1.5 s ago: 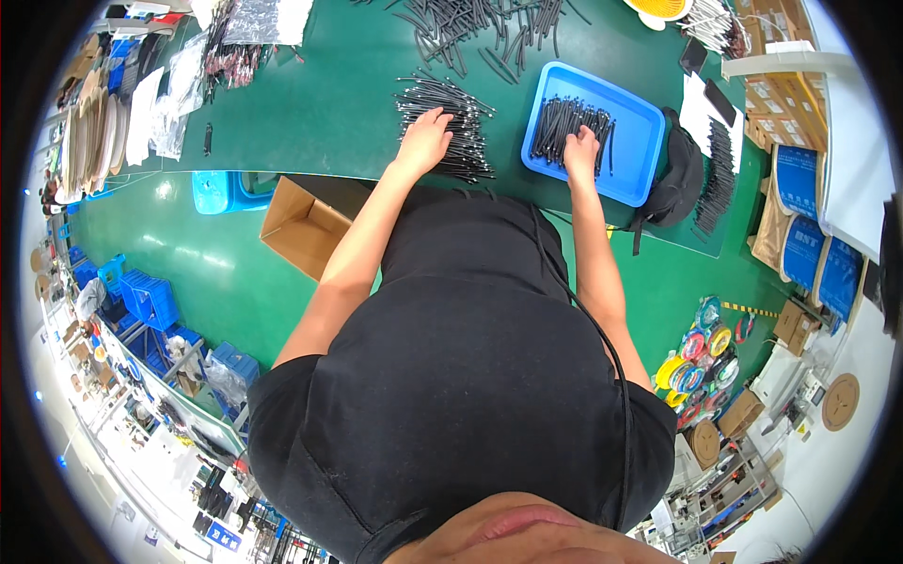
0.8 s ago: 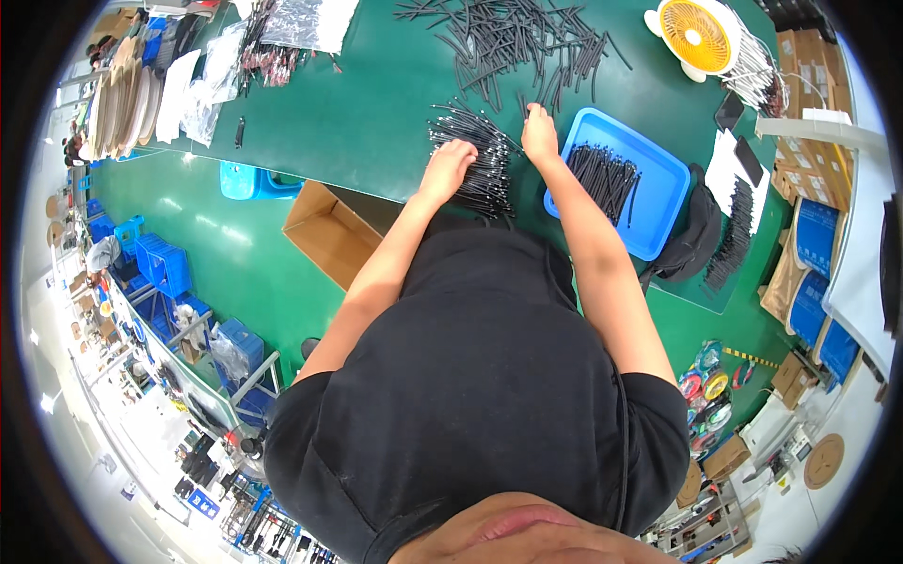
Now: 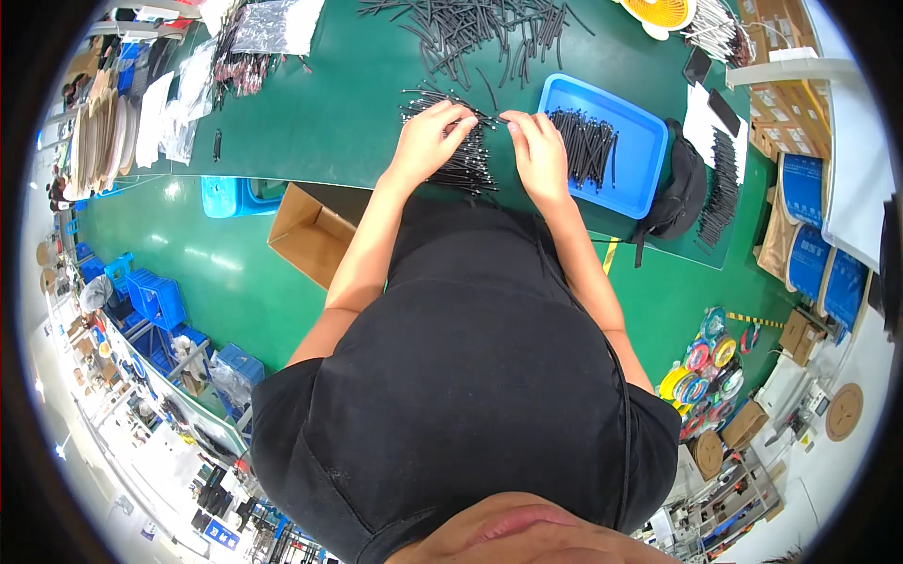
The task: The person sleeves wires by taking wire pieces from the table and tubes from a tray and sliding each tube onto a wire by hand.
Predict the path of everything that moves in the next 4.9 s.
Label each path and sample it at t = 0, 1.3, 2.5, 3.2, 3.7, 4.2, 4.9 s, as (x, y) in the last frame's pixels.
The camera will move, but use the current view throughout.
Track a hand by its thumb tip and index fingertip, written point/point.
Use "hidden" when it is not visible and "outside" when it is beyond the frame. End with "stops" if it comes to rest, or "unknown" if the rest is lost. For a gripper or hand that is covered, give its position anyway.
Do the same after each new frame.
black wire with metal terminals: (466, 120) (460, 175) (482, 163) (582, 152) hidden hidden hidden
black sleeve tube: (501, 118) (477, 176) (491, 168) (582, 154) hidden hidden hidden
black wire with metal terminals: hidden hidden hidden hidden hidden (451, 135) (477, 125)
black sleeve tube: hidden hidden hidden hidden (488, 82) (500, 122) (499, 125)
left hand: (472, 121)/(469, 119) (438, 94)/(506, 136) (489, 91)/(527, 134) (458, 144)/(453, 128) (457, 151)/(454, 143) (456, 138)/(449, 133) (474, 131)/(473, 125)
right hand: (511, 127)/(506, 117) (474, 184)/(476, 175) (481, 172)/(476, 166) (577, 142)/(583, 137) (487, 93)/(493, 78) (501, 122)/(502, 105) (506, 134)/(503, 124)

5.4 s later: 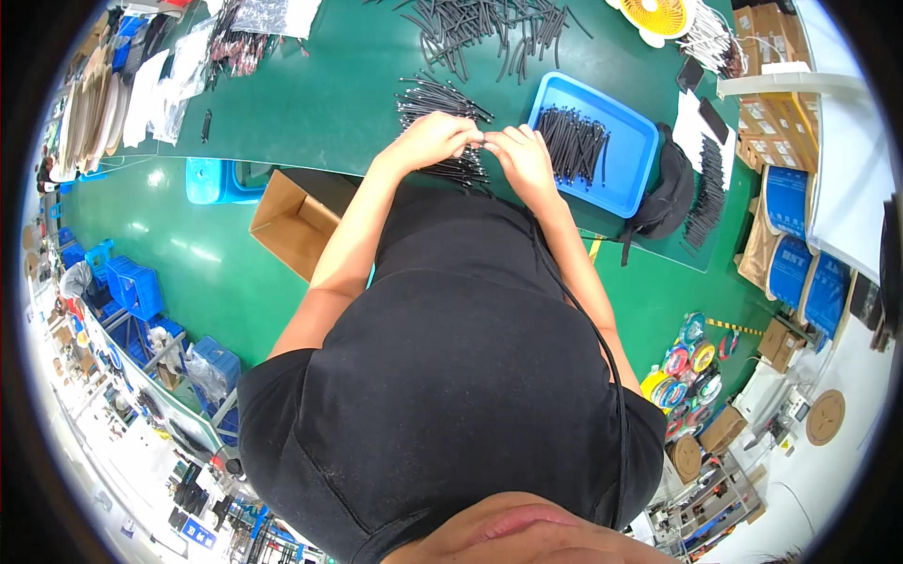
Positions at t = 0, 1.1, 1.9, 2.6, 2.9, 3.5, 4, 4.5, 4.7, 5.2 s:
black wire with metal terminals: (471, 141) (485, 141) (489, 143) (559, 127) hidden hidden hidden hidden hidden hidden
black sleeve tube: (488, 142) (498, 151) (499, 153) (559, 130) hidden hidden hidden hidden hidden hidden
black wire with metal terminals: hidden hidden hidden hidden hidden hidden (476, 104) (481, 139) (479, 141) (466, 143)
black sleeve tube: hidden hidden hidden hidden (509, 76) (494, 93) (505, 102) (497, 143) (507, 145) (488, 149)
left hand: (475, 131)/(474, 136) (488, 88)/(533, 131) (493, 93)/(530, 131) (379, 241)/(371, 246) (375, 224)/(367, 238) (459, 129)/(454, 125) (472, 108)/(469, 107) (480, 138)/(478, 137) (458, 108)/(461, 116) (433, 75)/(494, 110)
right hand: (489, 148)/(487, 141) (490, 152)/(482, 146) (496, 153)/(486, 145) (550, 127)/(562, 117) (504, 78)/(509, 65) (497, 103)/(501, 92) (511, 110)/(505, 100) (505, 145)/(501, 136) (505, 153)/(502, 145) (493, 161)/(491, 148)

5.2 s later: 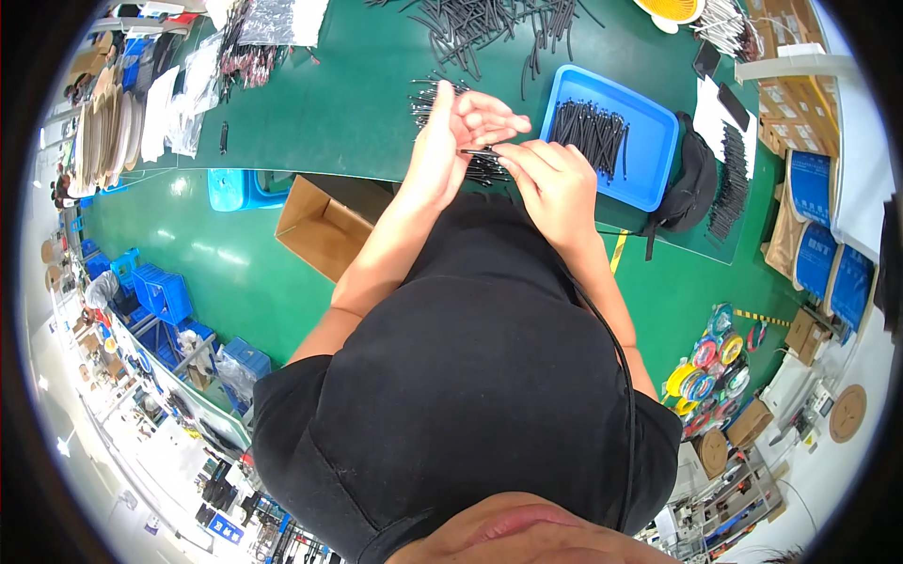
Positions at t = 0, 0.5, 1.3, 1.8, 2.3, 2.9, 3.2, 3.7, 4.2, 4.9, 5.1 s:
black wire with metal terminals: (477, 148) (483, 162) (499, 140) hidden hidden hidden hidden hidden hidden hidden hidden
black wire with metal terminals: hidden hidden hidden hidden hidden (499, 118) (500, 147) (495, 173) (478, 168) (482, 186) (482, 188)
black sleeve tube: (523, 80) (523, 80) (523, 80) (523, 80) (512, 102) (522, 120) (519, 153) (513, 183) (519, 179) (501, 199) (502, 200)
left hand: (438, 81)/(504, 112) (460, 88)/(521, 125) (463, 95)/(503, 120) (468, 132)/(468, 116) (466, 128)/(462, 124) (500, 122)/(500, 117) (499, 148)/(497, 142) (499, 171)/(498, 174) (426, 80)/(511, 134) (445, 82)/(549, 141) (448, 87)/(549, 147)
right hand: (506, 164)/(503, 151) (497, 173)/(496, 160) (516, 151)/(516, 141) (541, 103)/(551, 85) (516, 112)/(518, 99) (526, 128)/(526, 119) (518, 158)/(526, 152) (508, 185)/(517, 177) (514, 179)/(525, 171) (483, 195)/(491, 179) (482, 196)/(491, 181)

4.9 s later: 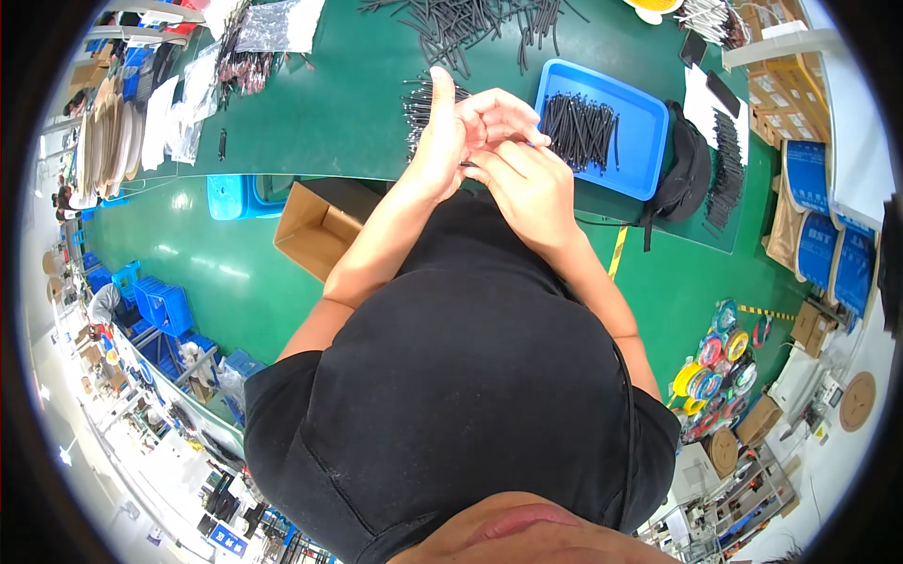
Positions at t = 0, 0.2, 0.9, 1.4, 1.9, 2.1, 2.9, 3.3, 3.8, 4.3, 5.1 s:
black wire with metal terminals: (467, 165) (468, 167) (470, 174) (484, 136) hidden hidden hidden hidden hidden hidden hidden
black sleeve tube: (483, 166) (484, 167) (486, 173) (495, 133) hidden hidden hidden hidden hidden hidden hidden
black wire with metal terminals: hidden hidden hidden hidden hidden hidden (462, 78) (485, 100) (484, 99) (483, 117) (483, 133)
black sleeve tube: hidden hidden hidden hidden hidden hidden (496, 107) (483, 121) (506, 96) (501, 118) (505, 134)
left hand: (427, 65)/(532, 118) (430, 69)/(533, 125) (442, 75)/(531, 137) (451, 78)/(503, 112) (457, 132)/(455, 118) (457, 134)/(455, 126) (466, 70)/(470, 77) (482, 86)/(490, 101) (489, 103)/(487, 105) (482, 121)/(481, 121) (477, 118)/(484, 92)
right hand: (470, 174)/(476, 158) (469, 176)/(477, 160) (468, 183)/(477, 170) (490, 144)/(493, 138) (528, 92)/(532, 81) (472, 76)/(475, 64) (510, 103)/(507, 103) (487, 130)/(491, 130) (513, 105)/(512, 93) (508, 126)/(505, 115) (502, 138)/(502, 132)

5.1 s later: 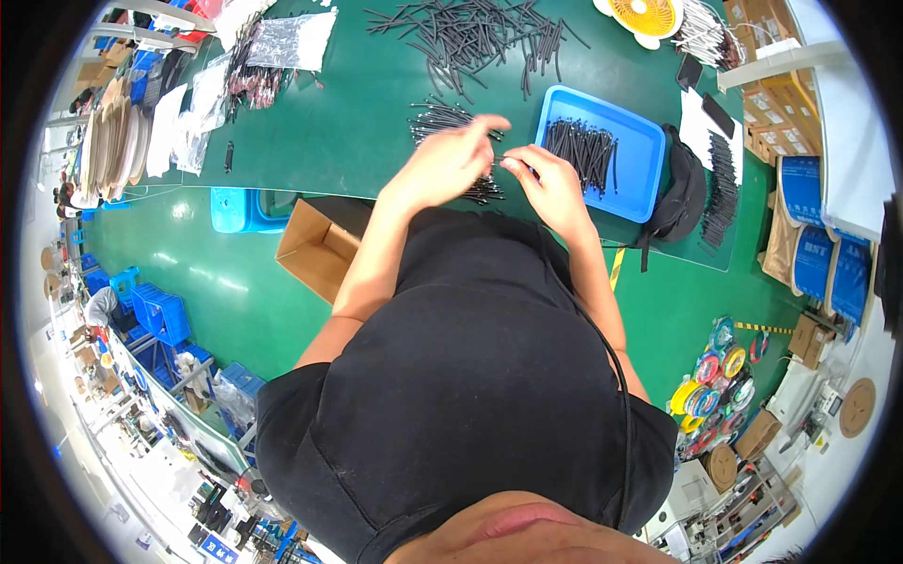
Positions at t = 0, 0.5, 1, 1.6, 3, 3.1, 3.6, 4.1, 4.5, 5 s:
black sleeve tube: (511, 161) (486, 164) (485, 166) hidden hidden hidden hidden hidden hidden hidden
black wire with metal terminals: hidden hidden hidden hidden (484, 126) (485, 129) (477, 149) (483, 144) (462, 148) (469, 158)
black sleeve tube: hidden hidden hidden hidden (503, 126) (509, 127) (504, 147) (499, 148) (485, 147) (482, 160)
left hand: (485, 145)/(492, 119) (448, 96)/(511, 123) (458, 100)/(514, 131) (460, 158)/(460, 140) (480, 133)/(478, 126) (482, 135)/(479, 128) (473, 144)/(475, 146) (483, 141)/(482, 145) (417, 87)/(489, 117) (440, 87)/(509, 120)
right hand: (508, 165)/(508, 158) (487, 171)/(489, 160) (486, 173)/(489, 162) (543, 112)/(551, 98) (508, 133)/(508, 127) (512, 134)/(514, 127) (508, 150)/(508, 143) (499, 154)/(501, 147) (488, 156)/(490, 148) (478, 164)/(480, 157)

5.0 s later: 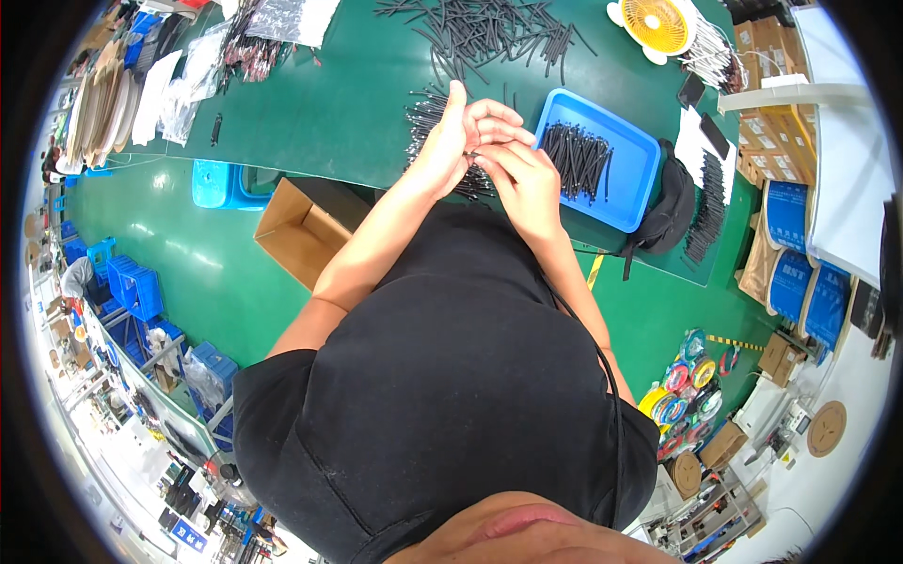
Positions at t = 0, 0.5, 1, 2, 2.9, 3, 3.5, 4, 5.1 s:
black wire with metal terminals: (471, 154) (490, 158) (548, 146) hidden hidden hidden hidden hidden hidden
black sleeve tube: (484, 158) (499, 165) (547, 151) hidden hidden hidden hidden hidden hidden
black wire with metal terminals: hidden hidden hidden (469, 120) (486, 127) (483, 121) (487, 132) (460, 138) (486, 148)
black sleeve tube: (514, 103) (514, 103) (514, 103) (509, 114) (504, 132) (499, 132) (515, 147) (487, 148) (502, 154)
left hand: (451, 79)/(516, 120) (494, 90)/(540, 143) (476, 102)/(484, 103) (464, 123)/(469, 117) (481, 133)/(484, 126) (484, 136)/(486, 129) (479, 124)/(478, 117) (438, 81)/(501, 117) (475, 96)/(522, 129)
right hand: (479, 161)/(482, 154) (493, 163)/(487, 160) (551, 144)/(545, 140) (511, 120)/(510, 113) (510, 140)/(512, 135) (505, 142)/(509, 136) (512, 142)/(512, 139) (493, 148)/(491, 141) (495, 153)/(496, 149)

